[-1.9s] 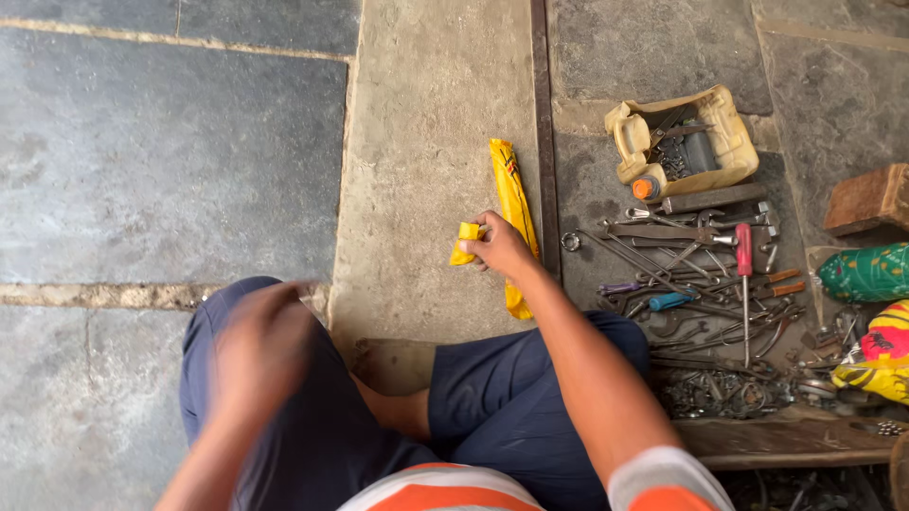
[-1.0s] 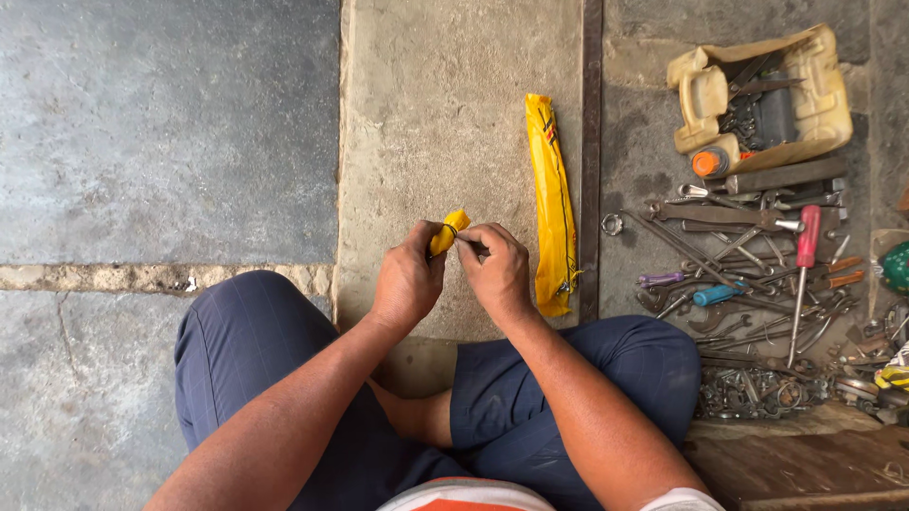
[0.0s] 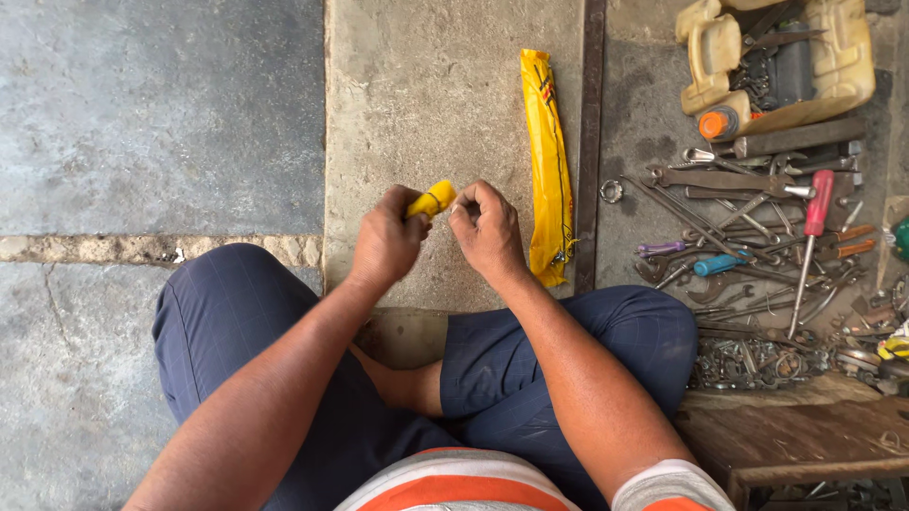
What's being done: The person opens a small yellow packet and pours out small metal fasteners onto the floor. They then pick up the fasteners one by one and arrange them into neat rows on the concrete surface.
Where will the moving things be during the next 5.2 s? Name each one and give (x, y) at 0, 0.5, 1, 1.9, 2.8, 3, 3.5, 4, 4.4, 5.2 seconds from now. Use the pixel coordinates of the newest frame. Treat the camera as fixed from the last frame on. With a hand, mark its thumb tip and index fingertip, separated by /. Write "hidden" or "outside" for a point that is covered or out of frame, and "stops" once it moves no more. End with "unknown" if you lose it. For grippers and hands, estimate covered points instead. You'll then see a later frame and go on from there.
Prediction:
small yellow packet: (432, 200) (437, 202) (437, 197) (439, 199) (447, 199) (439, 202) (452, 215) (463, 236) (441, 232) (429, 214)
black wire tie: (436, 200) (438, 200) (438, 194) (434, 196) (444, 201) (444, 200) (455, 214) (477, 215) (473, 199) (465, 166)
left hand: (423, 216)/(420, 202) (437, 219)/(422, 203) (441, 215)/(425, 200) (441, 210)/(425, 188) (441, 216)/(429, 205) (439, 216)/(424, 202) (447, 229)/(436, 218) (444, 238)/(442, 230) (429, 234)/(429, 224) (419, 222)/(416, 183)
right hand: (455, 209)/(464, 208) (447, 210)/(452, 202) (450, 207)/(453, 196) (459, 208)/(468, 201) (454, 211)/(462, 208) (458, 206)/(467, 203) (480, 196)/(490, 183) (486, 189)/(498, 177) (515, 188)/(509, 179) (452, 204)/(448, 206)

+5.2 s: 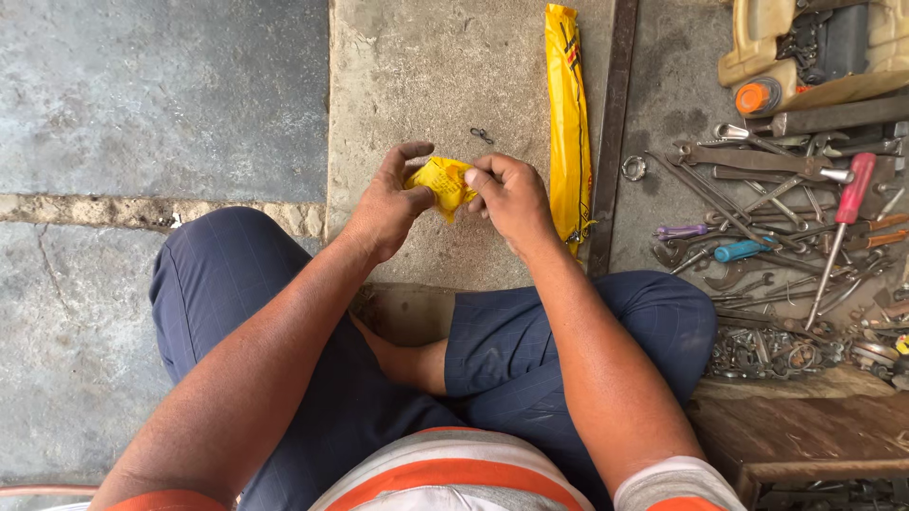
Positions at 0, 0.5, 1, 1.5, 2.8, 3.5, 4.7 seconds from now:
small yellow packet: (443, 183) (444, 175) (445, 192) (451, 177) (396, 135) (270, 63) (276, 73)
small crumpled clear plastic pouch: hidden hidden hidden hidden (429, 163) (429, 163) (448, 173)
clear plastic bag of brass fasteners: hidden hidden hidden hidden (429, 180) (445, 212) (444, 234)
left hand: (432, 192)/(430, 149) (426, 172)/(434, 158) (426, 185)/(423, 167) (429, 186)/(442, 156) (377, 139)/(378, 124) (285, 106)/(286, 109) (431, 182)/(427, 176)
right hand: (468, 174)/(463, 175) (487, 160)/(490, 158) (473, 189)/(464, 190) (473, 191)/(467, 185) (448, 199)/(450, 164) (491, 209)/(494, 201) (458, 182)/(460, 157)

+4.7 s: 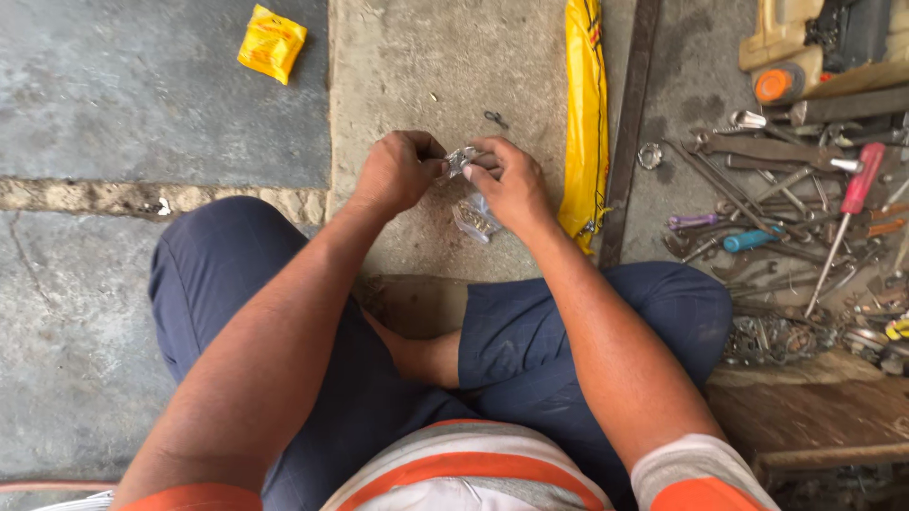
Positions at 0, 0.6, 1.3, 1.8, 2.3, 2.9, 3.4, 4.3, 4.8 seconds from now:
small yellow packet: (271, 44) (271, 44) (271, 44) (271, 44) (271, 44) (271, 44) (271, 44) (271, 44) (299, 59)
small crumpled clear plastic pouch: (460, 160) (440, 188) (448, 180) (439, 180) (433, 173) (289, 92) (184, 18) stops
clear plastic bag of brass fasteners: (474, 219) (474, 219) (474, 219) (474, 219) (474, 219) (475, 227) (478, 220) (511, 201) (481, 172)
left hand: (440, 169)/(436, 164) (424, 179)/(427, 177) (439, 170)/(426, 177) (431, 163)/(425, 167) (427, 158)/(423, 141) (305, 105)/(261, 67) (447, 217)/(445, 185) (389, 134)/(372, 124) (309, 96)/(294, 65)
right hand: (470, 170)/(472, 145) (456, 192)/(454, 181) (461, 172)/(467, 173) (453, 182)/(464, 177) (507, 125)/(511, 124) (493, 219)/(510, 197) (507, 204)/(513, 190) (493, 179)/(500, 172) (496, 198)/(505, 194)

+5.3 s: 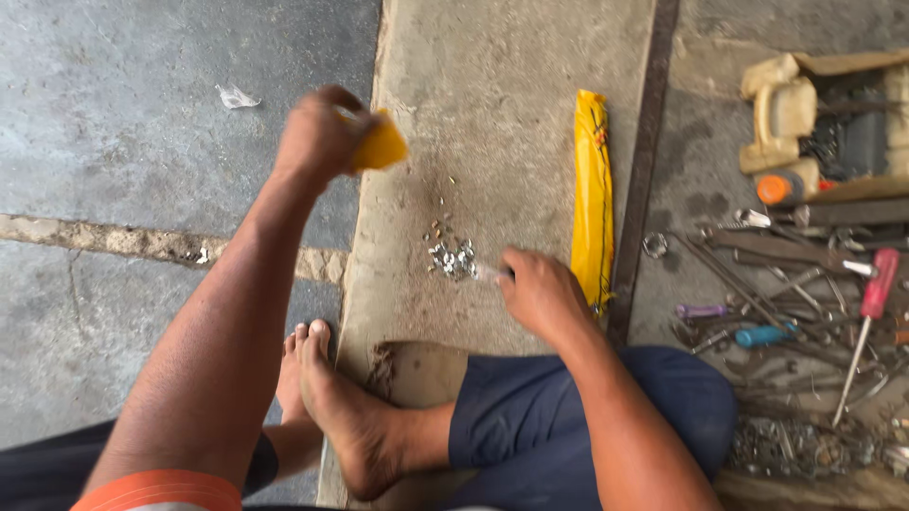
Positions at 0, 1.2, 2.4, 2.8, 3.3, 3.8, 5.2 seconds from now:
small yellow packet: (376, 143) (342, 96) stops
clear plastic bag of brass fasteners: (490, 271) (520, 286) (495, 297) (487, 324) (520, 373) stops
handful of brass fasteners: hidden hidden (521, 294) (539, 291) (526, 273) (446, 267) (453, 277)
left hand: (369, 124)/(354, 113) (517, 311)/(507, 274) (493, 317)/(491, 290) (497, 323)/(494, 314) (466, 268)/(481, 290) (443, 246)/(464, 242) (464, 248)/(468, 256)
right hand: (500, 279)/(513, 271) (537, 255)/(528, 258) (533, 258)/(507, 274) (525, 269)/(530, 263) (508, 280)/(506, 272) (475, 256)/(468, 245) (485, 257)/(483, 251)

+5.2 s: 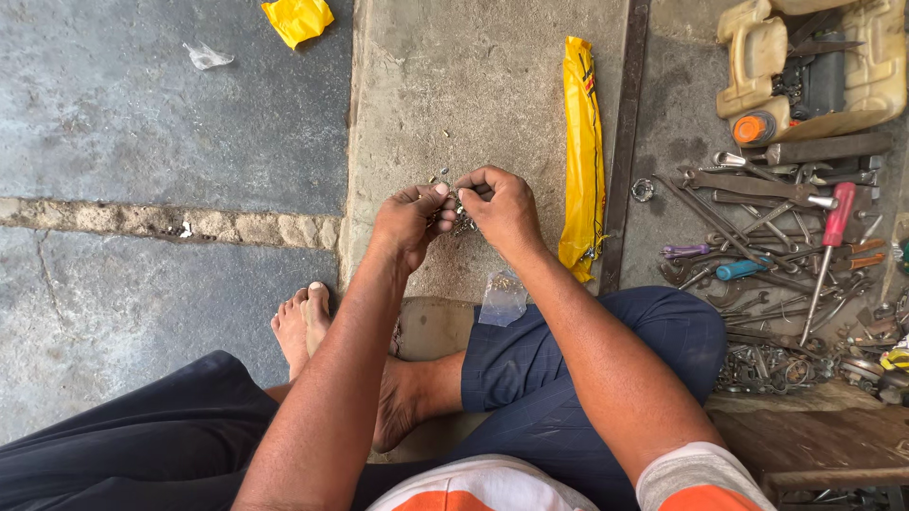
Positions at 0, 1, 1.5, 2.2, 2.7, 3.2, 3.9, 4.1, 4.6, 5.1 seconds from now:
handful of brass fasteners: (432, 217) (422, 205) hidden hidden (423, 205) (415, 197) (403, 185) hidden hidden hidden
small metal fastener: (453, 192) (441, 120) (435, 85) stops
small metal fastener: hidden hidden hidden hidden (428, 176) (446, 141) (471, 94) stops
left hand: (441, 187)/(444, 195) (414, 185)/(428, 179) (426, 180)/(433, 178) (422, 177)/(423, 174) (425, 174)/(431, 180) (415, 183)/(424, 172) (415, 179)/(416, 171) (417, 177)/(420, 177) (423, 171)/(430, 179) (429, 177)/(440, 185)
right hand: (463, 193)/(461, 187) (457, 83)/(456, 78) (461, 176)/(464, 166) (449, 168)/(454, 163) (439, 178)/(436, 174) (462, 138)/(463, 132) (446, 194)/(447, 190) (442, 176)/(443, 173) (440, 178)/(434, 175) (445, 184)/(445, 177)

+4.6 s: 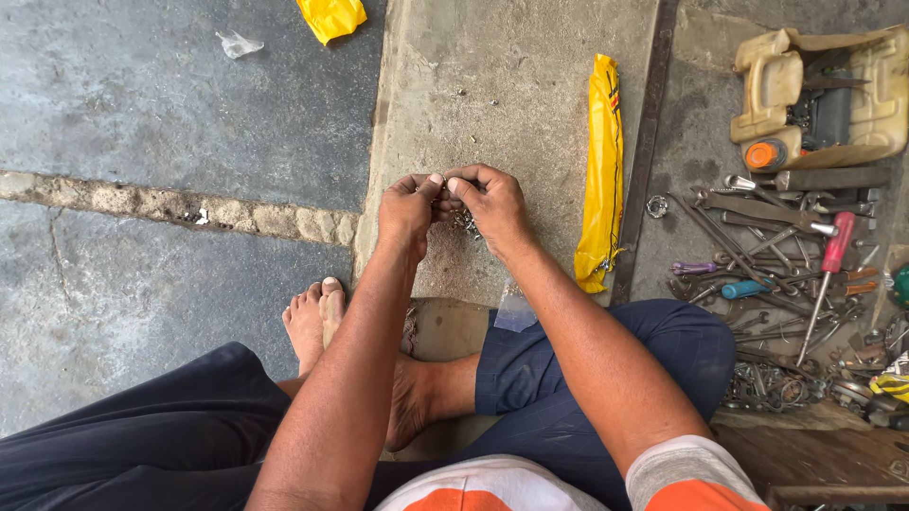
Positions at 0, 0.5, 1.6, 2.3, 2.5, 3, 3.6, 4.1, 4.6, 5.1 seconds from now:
handful of brass fasteners: hidden hidden (413, 188) (426, 212) hidden hidden hidden hidden hidden (438, 192)
small metal fastener: (445, 183) (449, 184) hidden (511, 113) stops
small metal fastener: hidden hidden hidden hidden hidden (457, 187) (498, 140) (530, 102) stops
left hand: (436, 175)/(443, 183) (441, 181)/(452, 190) (427, 181)/(424, 177) (434, 181)/(433, 190) (433, 182)/(433, 190) (450, 186)/(454, 195) (441, 194)/(456, 190) (433, 178)/(432, 182) (435, 187)/(441, 183) (463, 193)/(464, 188)
right hand: (455, 184)/(449, 180) (457, 190)/(458, 183) (504, 135)/(511, 133) (474, 196)/(467, 187) (471, 196)/(474, 189) (461, 192)/(461, 181) (520, 128)/(521, 121) (488, 163)/(490, 162) (469, 202)/(476, 196) (474, 195)/(470, 188)

